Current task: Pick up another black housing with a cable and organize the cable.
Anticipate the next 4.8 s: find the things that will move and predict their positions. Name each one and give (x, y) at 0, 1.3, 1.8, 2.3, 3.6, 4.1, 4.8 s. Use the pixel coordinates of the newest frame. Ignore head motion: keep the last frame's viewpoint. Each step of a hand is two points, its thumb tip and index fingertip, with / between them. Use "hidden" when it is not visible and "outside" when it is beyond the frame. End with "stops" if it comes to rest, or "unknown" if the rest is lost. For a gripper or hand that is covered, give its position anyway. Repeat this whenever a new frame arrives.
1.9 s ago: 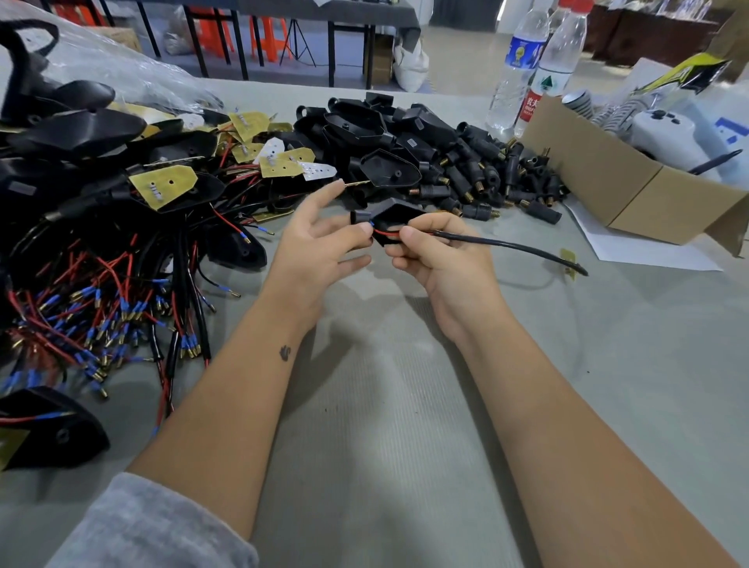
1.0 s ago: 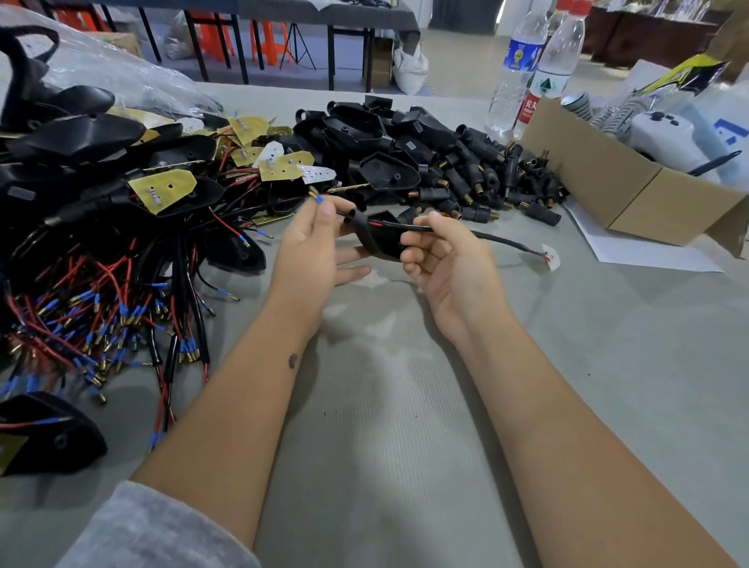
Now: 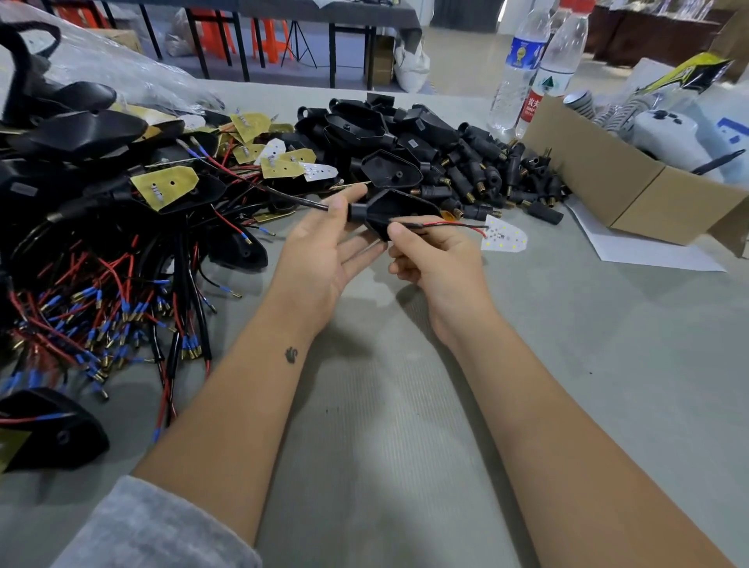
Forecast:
black plastic lamp housing: (393, 212) (368, 228) (387, 246) (398, 316) (372, 333) (372, 335) (378, 324)
LED board with black cable: (427, 225) (314, 203) (318, 201) (371, 222) (409, 248) (407, 239) (415, 247)
left hand: (342, 198)/(365, 190) (332, 202)/(344, 193) (346, 202)/(373, 210) (390, 234)/(407, 262) (407, 258)/(381, 232) (403, 265)/(380, 237) (406, 271)/(413, 277)
right hand: (390, 228)/(389, 227) (399, 238)/(395, 236) (391, 242)/(403, 238) (410, 214)/(382, 244) (415, 229)/(405, 222) (399, 241)/(394, 238) (431, 224)/(424, 219)

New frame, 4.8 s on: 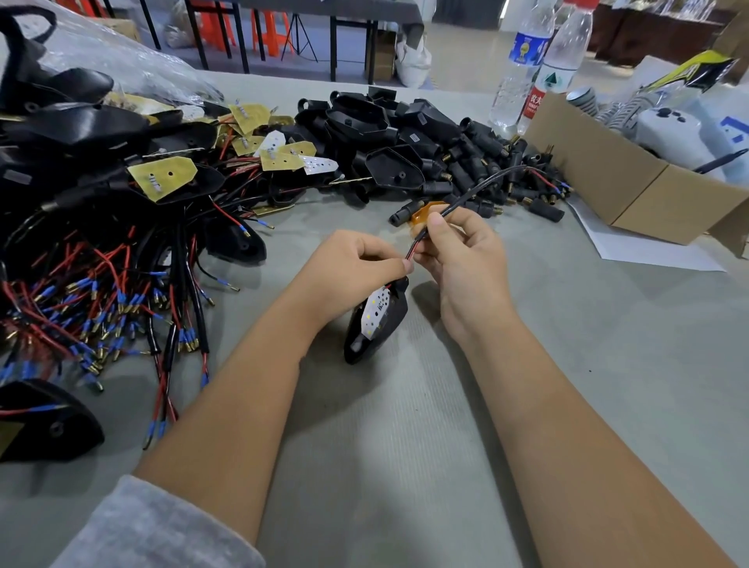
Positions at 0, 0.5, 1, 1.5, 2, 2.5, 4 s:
black plastic lamp housing: (377, 319) (377, 316) (363, 303) (361, 300) (371, 289) (360, 263) (349, 237)
LED board with black cable: (415, 241) (416, 241) (420, 227) (421, 223) (428, 219) (419, 206) (426, 227)
left hand: (406, 266)/(413, 272) (399, 261)/(409, 273) (394, 244)/(407, 256) (385, 241)/(397, 253) (372, 253)/(387, 253) (361, 226)/(371, 225) (346, 226)/(356, 219)
right hand: (431, 219)/(425, 214) (422, 224)/(423, 218) (415, 226)/(415, 221) (404, 230)/(408, 226) (421, 221)/(422, 215) (410, 222)/(406, 243) (426, 223)/(419, 211)

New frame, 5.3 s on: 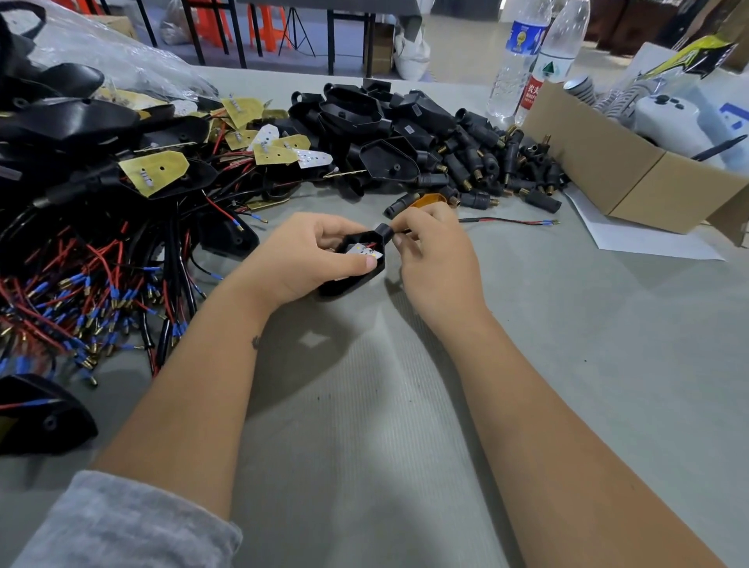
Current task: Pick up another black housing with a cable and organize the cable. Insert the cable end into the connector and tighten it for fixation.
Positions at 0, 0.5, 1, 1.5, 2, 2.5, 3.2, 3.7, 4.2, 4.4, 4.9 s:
black plastic lamp housing: (353, 262) (365, 279) (350, 349) (342, 382) (341, 386) (343, 394) (339, 393) (338, 396) (338, 412) stops
LED board with black cable: (415, 223) (388, 226) (347, 278) (321, 282) (309, 292) (301, 304) (301, 306) (298, 321) (304, 311) (308, 309) (312, 308)
black cylindrical connector stem: (401, 204) (401, 204) (401, 204) (401, 204) (399, 200) (397, 197) (377, 235) (400, 211) (385, 194) (387, 191) (406, 224)
orange translucent lens: (429, 203) (429, 203) (429, 203) (429, 203) (429, 203) (429, 203) (435, 210) (442, 212) stops
left hand: (372, 262)/(381, 236) (365, 225)/(361, 253) (336, 210)/(358, 223) (319, 230)/(337, 211) (315, 228)/(339, 208) (319, 213)/(337, 213) (322, 212)/(336, 209) (332, 206)/(337, 214) (359, 218)/(365, 228) (359, 223)/(366, 231) (340, 221)/(350, 217)
right hand: (401, 229)/(387, 232) (390, 239)/(378, 232) (362, 257)/(344, 261) (386, 224)/(373, 229) (382, 211)/(393, 214) (379, 216)/(393, 215) (377, 240)/(389, 232) (389, 216)/(396, 218) (376, 198)/(378, 204) (379, 194)/(381, 197) (399, 233)/(402, 220)

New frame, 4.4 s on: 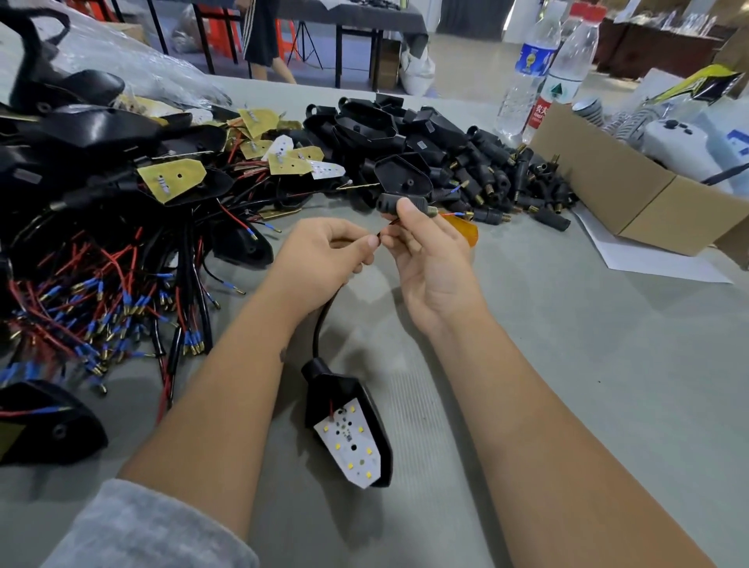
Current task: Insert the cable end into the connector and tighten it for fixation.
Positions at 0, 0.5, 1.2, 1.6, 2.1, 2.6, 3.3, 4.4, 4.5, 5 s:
black plastic lamp housing: (348, 426) (346, 427) (344, 434) (348, 434) (354, 466) (354, 467) (352, 465) (345, 471) stops
LED board with black cable: (320, 320) (323, 318) (330, 323) (320, 350) (315, 351) (315, 351) (312, 347) (329, 339) (330, 338) (338, 336)
black cylindrical connector stem: (404, 205) (421, 238) (420, 230) (404, 234) (424, 226) (438, 220) (431, 214) (396, 230) (400, 227) (399, 235)
left hand: (373, 235)/(380, 243) (353, 233)/(364, 229) (335, 218)/(349, 218) (367, 235)/(346, 233) (382, 237)/(387, 227) (386, 233)/(388, 241) (377, 228)/(378, 235) (359, 233)/(363, 219) (353, 240)/(364, 223) (349, 209)/(358, 218)
right hand: (395, 208)/(397, 210) (413, 246)/(417, 234) (390, 216)/(393, 232) (373, 224)/(378, 239) (408, 216)/(404, 201) (435, 203)/(422, 204) (422, 201)/(428, 207) (384, 220)/(387, 213) (391, 212)/(392, 208) (433, 205)/(389, 209)

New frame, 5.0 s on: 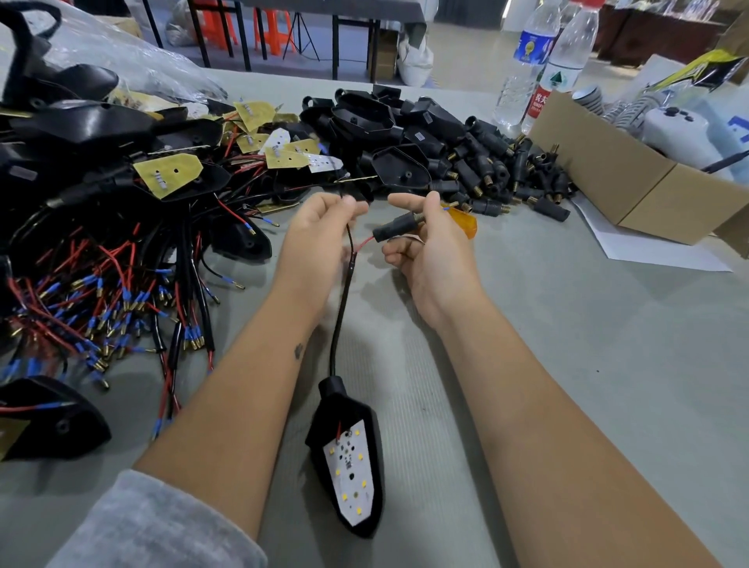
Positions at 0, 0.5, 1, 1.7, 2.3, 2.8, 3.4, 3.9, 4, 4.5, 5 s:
black plastic lamp housing: (345, 460) (345, 462) (344, 456) (343, 455) (345, 481) (345, 481) (344, 482) (346, 480) (347, 482) (347, 482) (346, 494)
LED board with black cable: (337, 329) (350, 329) (356, 323) (356, 322) (363, 337) (366, 338) (366, 338) (364, 338) (368, 339) (367, 340) (367, 348)
black cylindrical connector stem: (397, 227) (401, 227) (408, 223) (413, 222) (414, 223) (406, 220) (402, 223) (407, 222) (407, 222) (412, 218) (414, 216)
left hand: (346, 202)/(355, 211) (316, 189)/(335, 183) (362, 201)/(360, 230) (372, 222)/(379, 232) (369, 210)/(375, 229) (366, 219)/(372, 231) (366, 223)/(365, 212) (366, 222)/(368, 210) (364, 219)/(369, 213) (371, 215)/(374, 218) (375, 218)/(375, 217)
right hand: (430, 196)/(386, 202) (434, 203)/(392, 209) (444, 201)/(401, 204) (449, 199)/(407, 205) (447, 197)/(403, 208) (442, 196)/(398, 207) (408, 201)/(395, 212) (409, 200)/(403, 210) (400, 203)/(403, 208) (398, 203)/(407, 212) (405, 195)/(407, 212)

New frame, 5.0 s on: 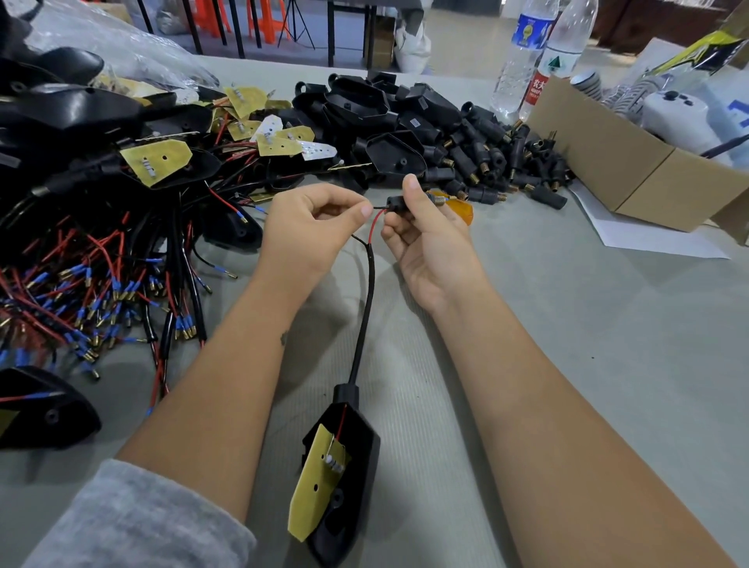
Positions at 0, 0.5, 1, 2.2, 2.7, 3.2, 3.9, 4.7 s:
black plastic lamp housing: (342, 480) (343, 479) (344, 480) (343, 483) (347, 483) (348, 434) (345, 420) (335, 406)
LED board with black cable: (363, 336) (362, 335) (358, 337) (342, 341) (351, 339) (336, 316) (332, 303) (334, 286)
left hand: (369, 205)/(370, 203) (363, 203)/(371, 194) (361, 205)/(367, 204) (377, 225)/(382, 224) (375, 225)/(370, 252) (371, 222)/(386, 222) (376, 223)/(379, 218) (377, 212)/(384, 201)
right hand: (400, 181)/(402, 199) (391, 187)/(396, 194) (388, 194)/(396, 196) (398, 183)/(401, 200) (407, 180)/(406, 197) (390, 188)/(393, 203) (405, 181)/(405, 205) (398, 181)/(400, 204)

